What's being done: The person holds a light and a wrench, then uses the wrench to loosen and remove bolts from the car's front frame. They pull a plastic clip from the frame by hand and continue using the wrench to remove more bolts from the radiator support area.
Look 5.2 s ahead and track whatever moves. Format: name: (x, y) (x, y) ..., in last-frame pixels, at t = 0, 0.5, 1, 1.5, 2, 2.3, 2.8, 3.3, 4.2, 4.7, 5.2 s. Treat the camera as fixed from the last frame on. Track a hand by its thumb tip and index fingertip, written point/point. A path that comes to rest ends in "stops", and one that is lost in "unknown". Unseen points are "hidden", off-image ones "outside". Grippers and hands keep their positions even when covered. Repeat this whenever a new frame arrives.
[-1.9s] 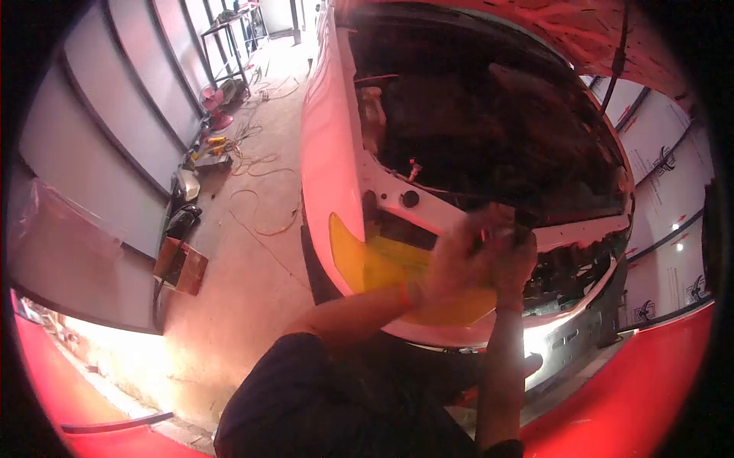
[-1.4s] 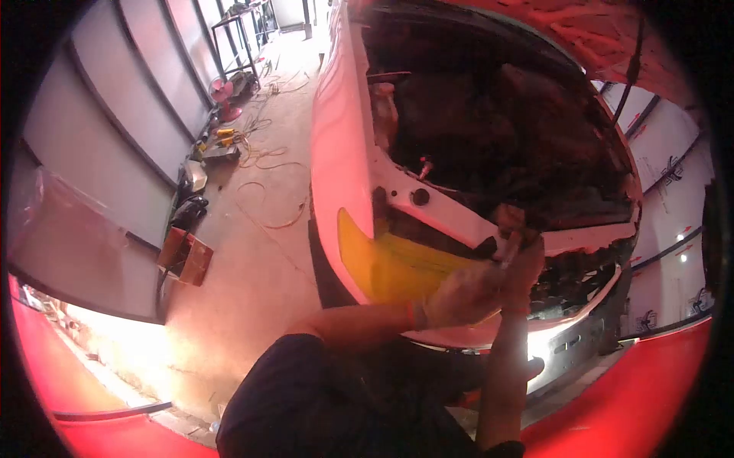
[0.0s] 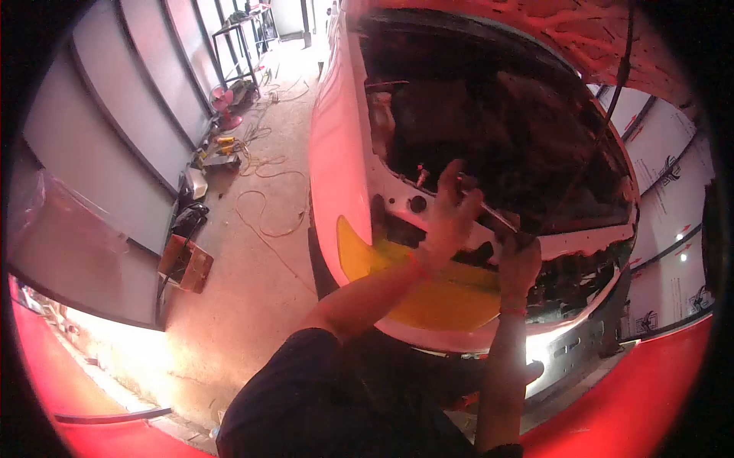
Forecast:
silver ring wrench: (486, 211) (501, 235) (505, 254) (502, 260) (485, 225) (505, 250) (508, 267) (500, 253) (504, 251) (505, 264) (501, 256)
left hand: (480, 195)/(464, 164) (502, 235)/(497, 205) (500, 291)/(505, 262) (489, 285)/(492, 267) (472, 214)/(468, 201) (497, 255)/(498, 235) (495, 299)/(508, 287) (482, 273)/(482, 255) (497, 266)/(505, 241) (494, 304)/(502, 283) (487, 287)/(490, 255)

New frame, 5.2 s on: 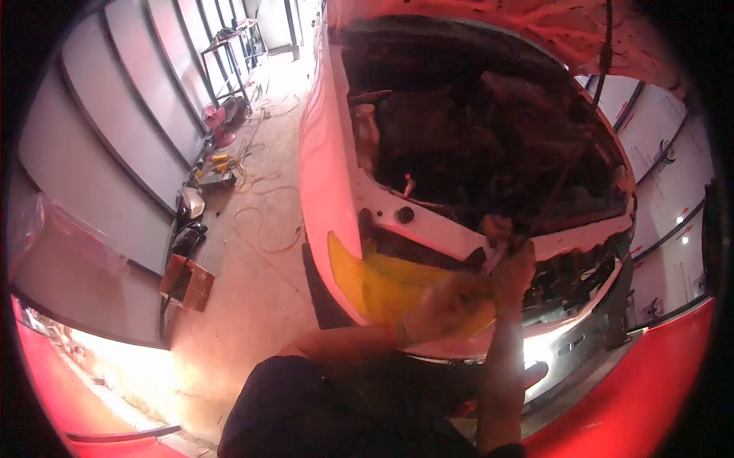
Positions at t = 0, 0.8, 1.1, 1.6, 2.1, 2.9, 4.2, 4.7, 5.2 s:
silver ring wrench: (492, 262) (495, 242) (472, 234) (473, 222) (482, 214) (476, 243) (494, 275) (485, 251) (472, 228)
left hand: (479, 294)/(481, 262) (486, 249)/(482, 217) (465, 233)/(455, 212) (462, 202)/(444, 178) (474, 199)/(458, 168) (463, 245)/(455, 215) (485, 305)/(487, 284) (473, 266)/(466, 237) (455, 211)/(438, 194)

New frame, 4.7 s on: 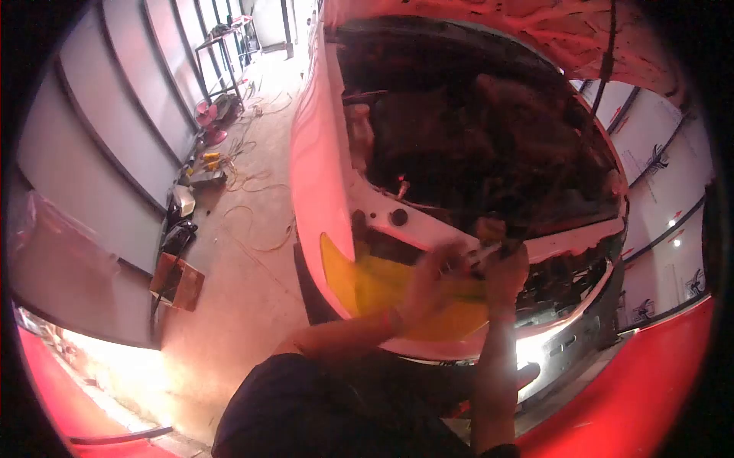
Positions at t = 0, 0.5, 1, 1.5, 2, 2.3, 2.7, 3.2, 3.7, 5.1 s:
silver ring wrench: (479, 254) (467, 231) (474, 217) (488, 238) (491, 264) (467, 228) (488, 251) (490, 270) (370, 314) (475, 215)
left hand: (467, 269)/(461, 240) (450, 214)/(433, 196) (463, 200)/(447, 173) (485, 234)/(475, 203) (488, 301)/(491, 284) (452, 209)/(440, 188) (490, 263)/(493, 242) (488, 316)/(495, 302) (387, 332)/(398, 319) (461, 176)/(462, 170)
right hand: (496, 237)/(504, 240) (495, 236)/(503, 239) (498, 235)/(507, 239) (497, 236)/(506, 238) (498, 237)/(502, 238) (499, 239)/(506, 238) (496, 239)/(504, 237) (495, 232)/(500, 231) (497, 233)/(500, 231) (517, 248)/(511, 242)

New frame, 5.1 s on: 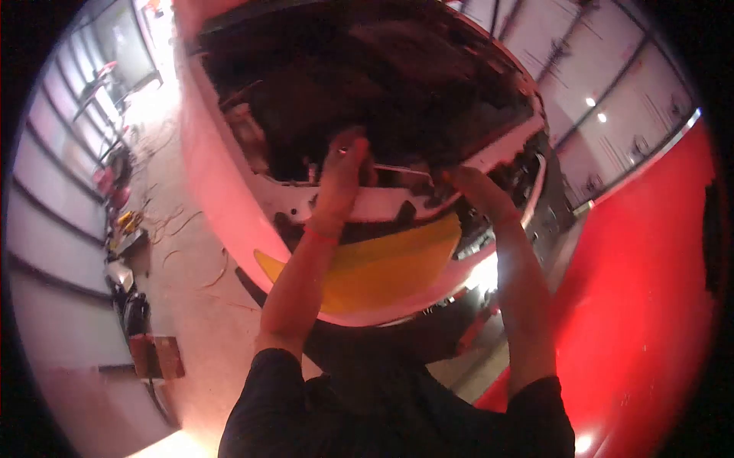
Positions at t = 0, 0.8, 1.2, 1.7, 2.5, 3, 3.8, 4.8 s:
silver ring wrench: (392, 168) (379, 164) (413, 209) (402, 182) (395, 174) (417, 207) (439, 213) (396, 183)
left hand: (363, 137)/(363, 129) (348, 148)/(343, 139) (398, 212)/(393, 204) (370, 165)/(362, 152) (363, 152)/(362, 146) (398, 209)/(398, 203) (445, 239)/(440, 236) (364, 167)/(373, 170)
right hand: (446, 181)/(438, 177) (430, 176)/(426, 177) (426, 175)/(413, 171) (436, 177)/(427, 184) (431, 180)/(415, 171) (424, 172)/(423, 172) (426, 175)/(415, 172) (432, 175)/(416, 175)

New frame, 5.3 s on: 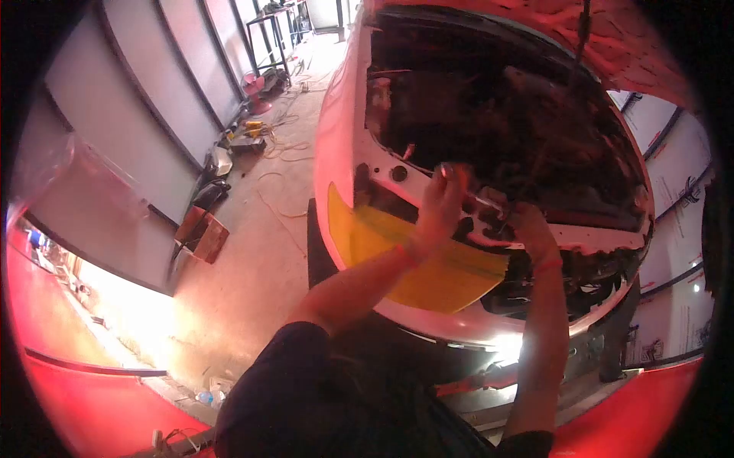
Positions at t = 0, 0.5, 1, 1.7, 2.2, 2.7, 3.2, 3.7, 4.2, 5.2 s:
silver ring wrench: (476, 198) (477, 223) (391, 296) (395, 342) (395, 344) (396, 343) (395, 343) (397, 341) (372, 324) (325, 284)
left hand: (460, 169)/(465, 173) (468, 239)/(469, 237) (356, 281)/(368, 296) (378, 312)/(378, 330) (377, 312)/(379, 328) (378, 313)/(381, 327) (377, 313)/(383, 325) (376, 316)/(377, 331) (339, 293)/(348, 313) (262, 268)/(282, 285)
right hand: (505, 212)/(496, 209) (511, 203)/(504, 210) (488, 218)/(495, 213) (489, 218)/(490, 201) (491, 208)/(494, 205) (492, 205)/(493, 208) (490, 197)/(493, 211) (518, 211)/(516, 206) (419, 346)/(422, 340) (362, 316)/(367, 307)

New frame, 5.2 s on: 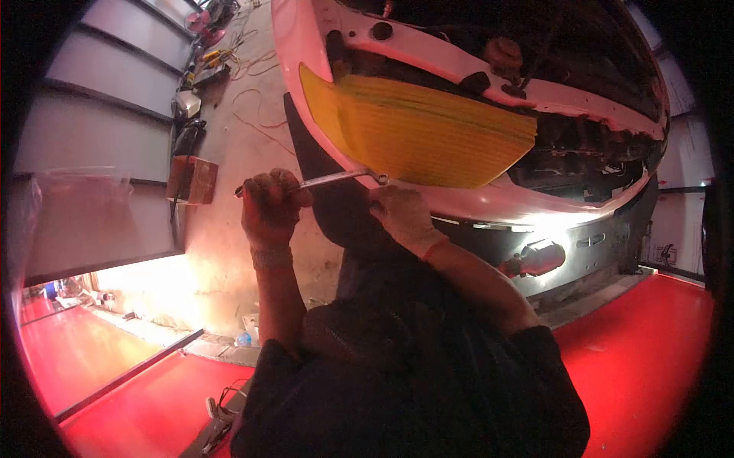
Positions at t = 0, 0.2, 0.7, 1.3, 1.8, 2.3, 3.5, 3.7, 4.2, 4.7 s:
silver ring wrench: (319, 180) (326, 167) (378, 79) (447, 41) (444, 31) (487, 96) (418, 12) (434, 4) hidden hidden
left hand: (238, 185)/(268, 196) (239, 173)/(273, 183) (264, 87)/(318, 79) (414, 11)/(426, 11) outside (517, 93)/(509, 73) (494, 74)/(510, 52) (493, 75)/(494, 54) (506, 85)/(525, 49) (509, 88)/(523, 63)
right hand: (373, 207)/(377, 196) (389, 208)/(391, 197) (471, 178)/(474, 173) (503, 56)/(496, 48) (503, 62)/(496, 52) (501, 66)/(497, 62) (500, 74)/(491, 60) (501, 82)/(491, 60) (504, 67)/(495, 59) (502, 71)/(497, 61)

